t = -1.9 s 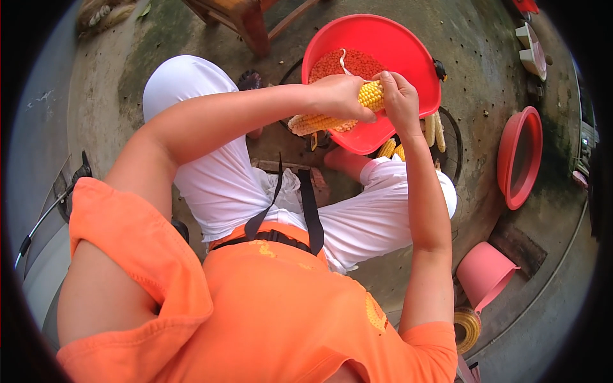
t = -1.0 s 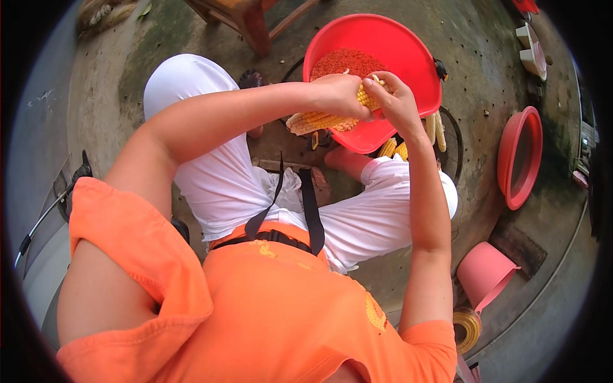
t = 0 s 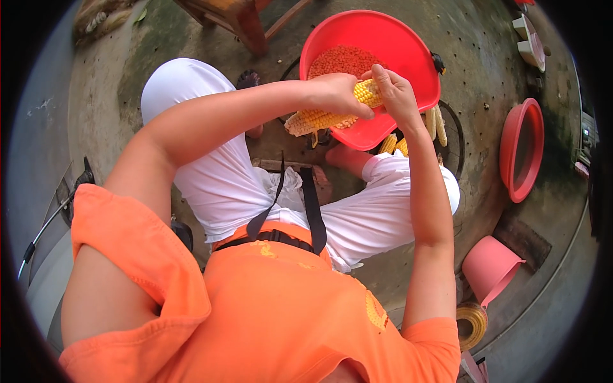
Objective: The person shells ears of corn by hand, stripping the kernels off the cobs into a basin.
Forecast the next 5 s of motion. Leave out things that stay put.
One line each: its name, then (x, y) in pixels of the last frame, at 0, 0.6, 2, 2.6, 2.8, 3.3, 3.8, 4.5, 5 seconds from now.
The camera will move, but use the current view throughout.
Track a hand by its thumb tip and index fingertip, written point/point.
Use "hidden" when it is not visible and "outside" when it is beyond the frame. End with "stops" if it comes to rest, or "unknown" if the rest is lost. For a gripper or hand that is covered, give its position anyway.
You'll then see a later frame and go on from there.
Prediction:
yellow ear of corn with a husk strand: (337, 106) (339, 106) (356, 93) (360, 98) (359, 102) (343, 109) (343, 106) (357, 101) (356, 104)
left hand: (366, 118)/(355, 101) (370, 117)/(363, 99) (377, 64)/(367, 73) (382, 72)/(374, 82) (381, 73)/(367, 84) (377, 53)/(371, 70) (381, 77)/(377, 76) (370, 58)/(357, 54) (269, 48)/(268, 51)
right hand: (373, 71)/(368, 75) (363, 82)/(365, 79) (333, 104)/(327, 104) (341, 105)/(337, 96) (339, 110)/(334, 101) (327, 120)/(320, 110) (341, 120)/(321, 106) (362, 103)/(340, 104) (358, 103)/(343, 103)

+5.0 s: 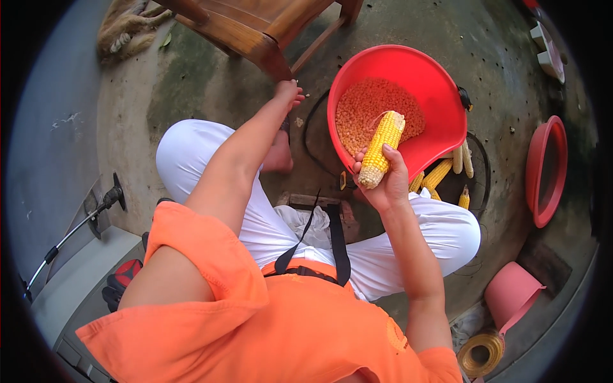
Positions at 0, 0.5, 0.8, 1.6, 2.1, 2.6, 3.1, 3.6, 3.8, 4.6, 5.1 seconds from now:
yellow ear of corn with a husk strand: (382, 147) (391, 151) (382, 149) (392, 145) (385, 149) (382, 142) (376, 142) (366, 138) (377, 140) (371, 138) (370, 138)
left hand: (296, 81)/(296, 83) (283, 82)/(284, 82) (292, 83)/(291, 79) (309, 52)/(308, 51) (416, 110)/(420, 98) (406, 87)/(415, 98) (403, 93)/(401, 94) (399, 87)/(391, 89) (404, 82)/(407, 89) (401, 104)/(400, 93) (398, 102)/(395, 95)
right hand: (384, 147)/(370, 146) (394, 155)/(377, 155) (388, 153)/(369, 154) (394, 146)/(376, 145) (378, 170)/(362, 156) (376, 157)/(361, 141) (373, 155)/(357, 148) (365, 152)/(352, 145) (372, 153)/(358, 147) (365, 151)/(355, 145) (365, 148)/(353, 144)

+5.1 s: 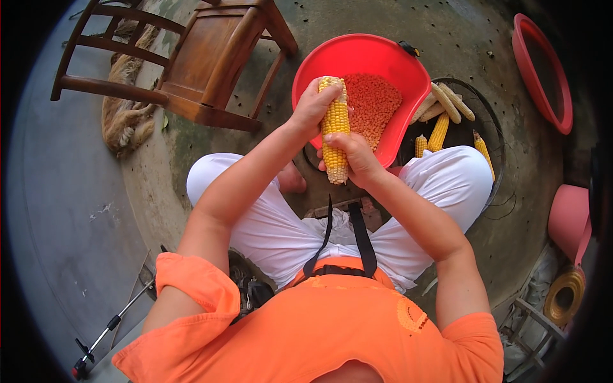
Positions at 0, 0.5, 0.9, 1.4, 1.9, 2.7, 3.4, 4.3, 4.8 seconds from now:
left hand: (341, 87)/(340, 83) (346, 90)/(344, 86) (345, 88)/(341, 82) (352, 97)/(350, 86) (346, 91)/(341, 89) (344, 94)/(351, 88) (353, 99)/(351, 88) stops
right hand: (329, 137)/(323, 140) (326, 136)/(327, 135) (323, 138)/(326, 128) (329, 139)/(333, 132) (322, 141)/(323, 135) (334, 133)/(330, 134) (331, 135)/(327, 134) (323, 137)/(325, 128) (329, 134)/(329, 128)

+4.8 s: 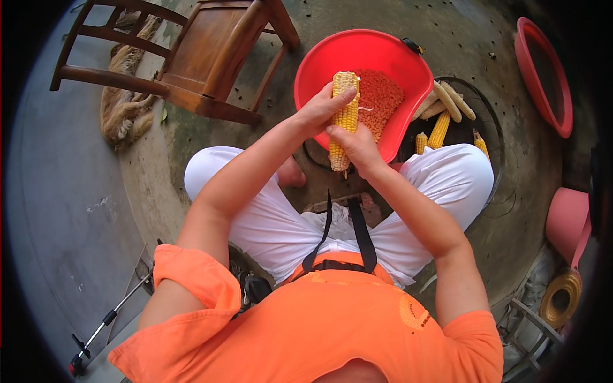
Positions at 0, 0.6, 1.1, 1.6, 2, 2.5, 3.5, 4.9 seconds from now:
left hand: (355, 94)/(353, 86) (356, 96)/(349, 80) (348, 90)/(343, 83) (355, 98)/(350, 91) (354, 102)/(355, 89) (355, 92)/(349, 84) (355, 95)/(358, 92) (365, 102)/(363, 82)

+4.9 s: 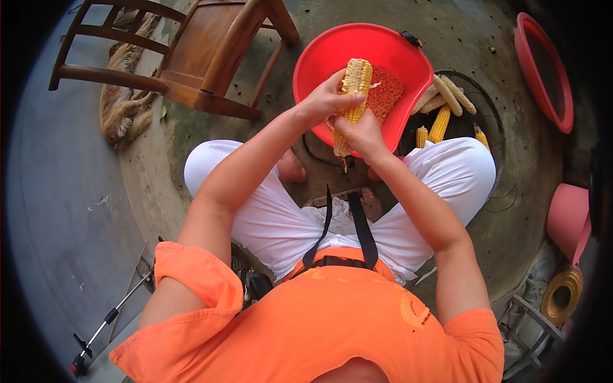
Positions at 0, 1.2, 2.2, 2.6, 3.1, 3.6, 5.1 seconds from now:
left hand: (366, 95)/(363, 75) (366, 92)/(356, 85) (354, 84)/(367, 83) (365, 91)/(366, 84) (364, 88)/(364, 85) (365, 92)/(363, 95) (352, 54)/(357, 67)
right hand: (334, 116)/(336, 107) (335, 120)/(335, 116) (344, 114)/(339, 106) (344, 112)/(337, 104) (336, 119)/(338, 106) (334, 124)/(335, 116) (362, 97)/(347, 106)

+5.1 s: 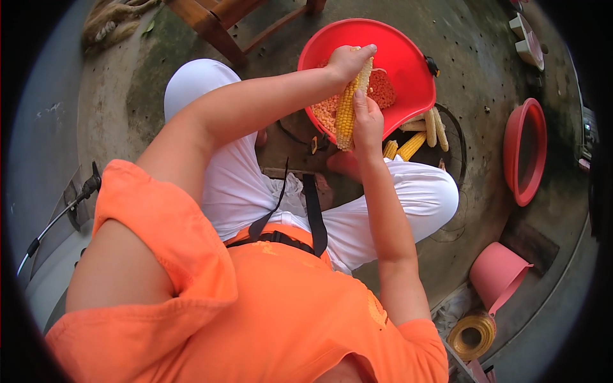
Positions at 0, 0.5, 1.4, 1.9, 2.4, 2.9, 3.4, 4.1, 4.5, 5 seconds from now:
yellow ear of corn with a husk strand: (352, 99) (350, 95) (351, 92) (362, 100) (360, 93) (358, 91) (359, 92) (356, 85) stops
left hand: (375, 49)/(370, 62) (365, 45)/(361, 57) (374, 39)/(376, 60) (392, 48)/(388, 72) (383, 42)/(379, 57) (381, 41)/(376, 53) (382, 39)/(378, 49) (372, 34)/(368, 44) (377, 31)/(377, 46) (372, 34)/(365, 42)
right hand: (367, 91)/(345, 92) (360, 89)/(344, 91) (362, 89)/(338, 84) (375, 89)/(348, 84) (376, 87)/(353, 90) (376, 86)/(356, 83) (373, 85)/(352, 80) (371, 83)/(352, 83) (373, 86)/(349, 83) (369, 86)/(355, 85)

